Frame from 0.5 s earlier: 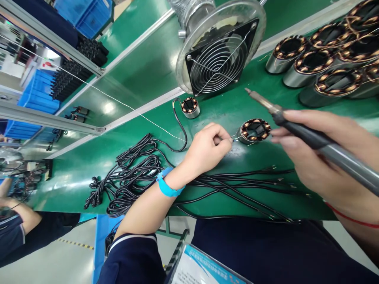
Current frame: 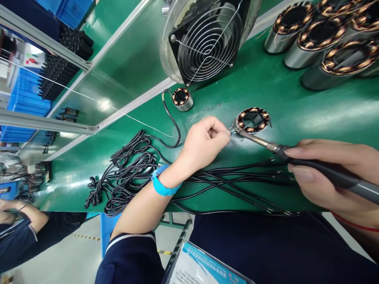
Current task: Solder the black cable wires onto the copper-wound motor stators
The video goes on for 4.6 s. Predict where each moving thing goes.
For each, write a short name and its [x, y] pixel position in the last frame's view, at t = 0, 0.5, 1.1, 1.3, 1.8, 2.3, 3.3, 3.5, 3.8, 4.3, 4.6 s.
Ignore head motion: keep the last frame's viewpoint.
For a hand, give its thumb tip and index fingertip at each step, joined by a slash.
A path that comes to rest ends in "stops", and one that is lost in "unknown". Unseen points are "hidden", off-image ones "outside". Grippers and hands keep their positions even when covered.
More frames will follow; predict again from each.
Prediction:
soldering iron: [338, 177] [332, 174] [280, 135] [276, 134] [275, 132] [275, 129] [283, 131] [283, 134] [278, 125] [337, 151] [348, 178]
black cable with stripped wire ends: [229, 132] [229, 131] [230, 131] [231, 131] [234, 128] [217, 135] [216, 136] [215, 135] [226, 131] [232, 132] [234, 132]
left hand: [225, 136]/[221, 137] [225, 135]/[222, 136] [225, 134]/[224, 134] [226, 134]/[224, 136] [241, 136]/[239, 138] [223, 132]/[226, 138] [225, 133]/[229, 139] [222, 134]/[225, 138] [227, 132]/[226, 136] [230, 135]/[230, 139] [231, 135]/[230, 140]
right hand: [287, 166]/[273, 154] [286, 162]/[274, 153] [249, 130]/[238, 107] [248, 130]/[238, 105] [244, 130]/[235, 102] [244, 130]/[238, 102] [250, 127]/[239, 107] [258, 132]/[241, 109] [245, 122]/[235, 102] [280, 142]/[278, 119] [299, 168]/[290, 162]

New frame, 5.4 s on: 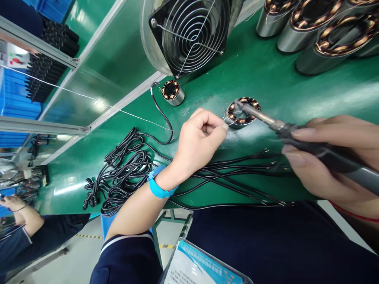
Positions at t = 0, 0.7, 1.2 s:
soldering iron: [332, 156] [273, 110] [268, 120]
copper-wound motor stator: [242, 113] [239, 113] [243, 125]
black cable with stripped wire ends: [226, 123] [217, 126] [221, 125]
left hand: [221, 126]/[219, 132] [224, 129]/[215, 121] [223, 124]/[214, 127]
right hand: [276, 149]/[268, 142] [239, 118]/[222, 90] [235, 129]/[221, 98]

